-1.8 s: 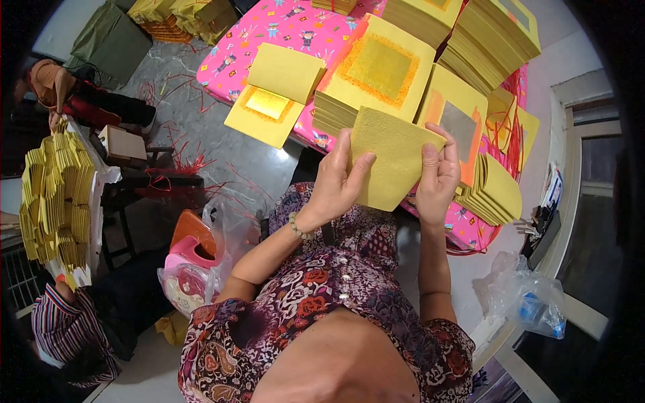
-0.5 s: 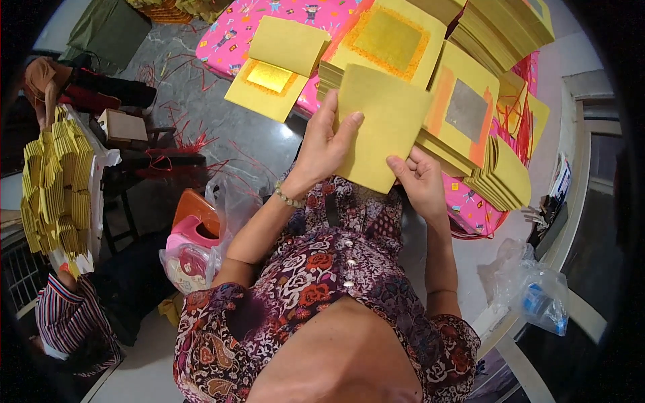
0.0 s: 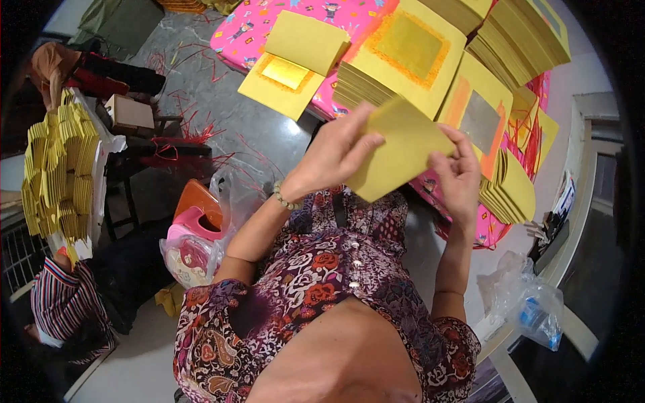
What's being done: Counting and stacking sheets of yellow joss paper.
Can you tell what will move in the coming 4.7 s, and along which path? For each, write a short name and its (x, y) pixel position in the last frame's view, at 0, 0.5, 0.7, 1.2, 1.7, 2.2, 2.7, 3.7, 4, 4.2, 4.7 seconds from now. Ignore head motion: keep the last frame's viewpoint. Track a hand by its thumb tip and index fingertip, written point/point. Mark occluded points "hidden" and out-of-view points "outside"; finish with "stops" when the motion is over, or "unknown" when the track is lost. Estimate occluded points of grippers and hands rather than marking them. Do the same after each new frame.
folded bundle of yellow joss paper: (397, 147) (375, 163) (406, 110) (424, 50) (426, 27) (308, 22) (313, 44) stops
folded yellow joss paper with gold foil: (294, 64) (294, 64) (294, 64) (297, 61) (310, 46) (327, 57) (288, 57) (288, 57) (288, 57) hidden hidden
left hand: (376, 135)/(377, 115) (347, 140)/(349, 113) (266, 108)/(262, 101) (276, 90)/(279, 80) (317, 68)/(313, 60) (319, 71)/(317, 63) (320, 71)/(317, 61) (323, 74)/(316, 70) (322, 77)/(312, 67) (321, 74)/(303, 55) (323, 75)/(305, 53)
right hand: (424, 154)/(426, 131) (411, 154)/(415, 142) (451, 111)/(449, 97) (456, 68)/(463, 54) (467, 42)/(469, 30) (332, 7)/outside (345, 46)/(353, 40) (345, 46)/(353, 48) (343, 48)/(349, 49) stops

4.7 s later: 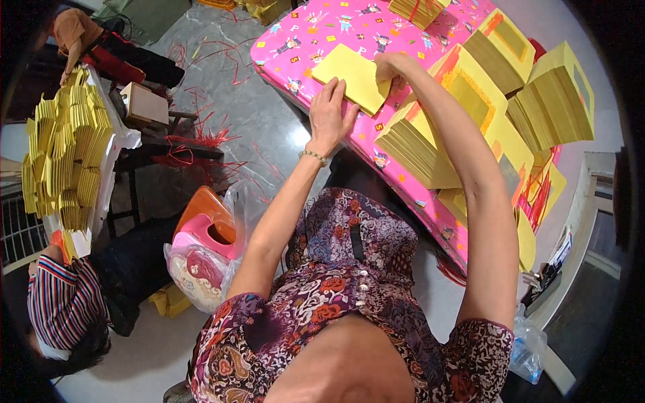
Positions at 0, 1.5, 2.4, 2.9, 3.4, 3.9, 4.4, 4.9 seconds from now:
left hand: (356, 107)/(342, 81) (365, 106)/(356, 78) (360, 94)/(355, 68) (383, 105)/(387, 90) (392, 117)/(390, 89) (395, 115)/(391, 87) (396, 120)/(393, 85) (397, 120)/(394, 84)
right hand: (379, 83)/(381, 85) (385, 40)/(388, 36) (466, 163)/(486, 139) (458, 170)/(479, 143) (445, 175)/(483, 142) unknown

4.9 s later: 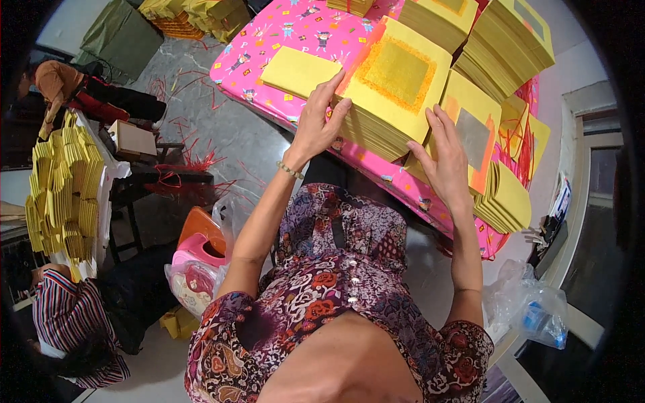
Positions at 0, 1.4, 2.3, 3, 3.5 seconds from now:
batch of gold-foil yellow joss sheets: (396, 75) (393, 70) (393, 70) (397, 68) (414, 57)
left hand: (351, 104)/(341, 71) (365, 108)/(344, 73) (364, 104)/(346, 74) (362, 97)/(357, 77) (373, 83)/(372, 52)
right hand: (411, 144)/(431, 111) (418, 121)/(416, 116) (419, 121)/(415, 116) (414, 123)/(414, 115) (430, 89)/(434, 85)

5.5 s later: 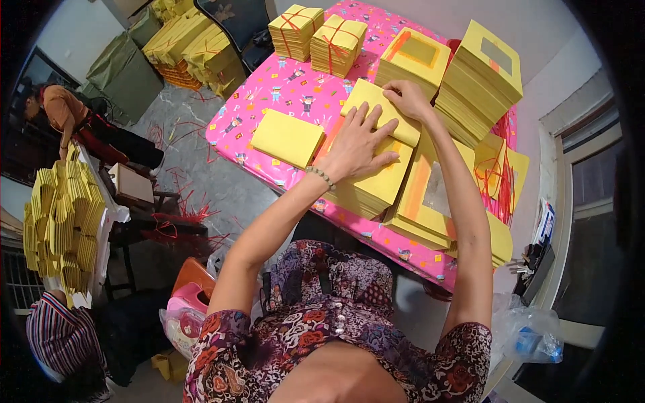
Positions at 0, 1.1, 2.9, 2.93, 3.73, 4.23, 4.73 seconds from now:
batch of gold-foil yellow joss sheets: (381, 113) (383, 113) (384, 111) (384, 111) (375, 113) (366, 117) (351, 117)
left hand: (396, 155)/(396, 120) (388, 151)/(391, 120) (359, 140)/(360, 114) (358, 138)/(360, 113) (352, 113)/(327, 92) (337, 123)/(333, 104) (319, 127)/(314, 111)
right hand: (384, 93)/(385, 91) (387, 164)/(398, 128) (394, 158)/(393, 130) (394, 157)/(393, 130) (392, 145)/(393, 134) (406, 128)/(421, 100) (398, 123)/(402, 107)

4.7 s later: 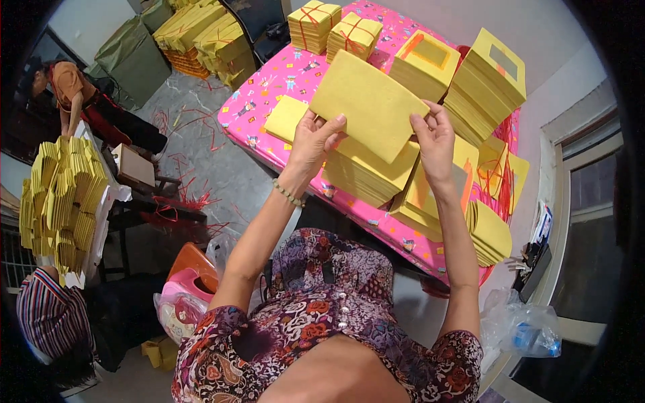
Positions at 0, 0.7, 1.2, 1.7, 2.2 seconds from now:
batch of gold-foil yellow joss sheets: (369, 105) (313, 93) (309, 111) (316, 124) (315, 123)
left hand: (339, 112)/(333, 97) (283, 109)/(277, 98) (318, 153)/(314, 144) (317, 155)/(315, 145) (312, 156)/(310, 144)
right hand: (413, 114)/(417, 101) (331, 80)/(330, 74) (322, 95)/(324, 93) (330, 113)/(337, 110) (333, 114)/(339, 111)

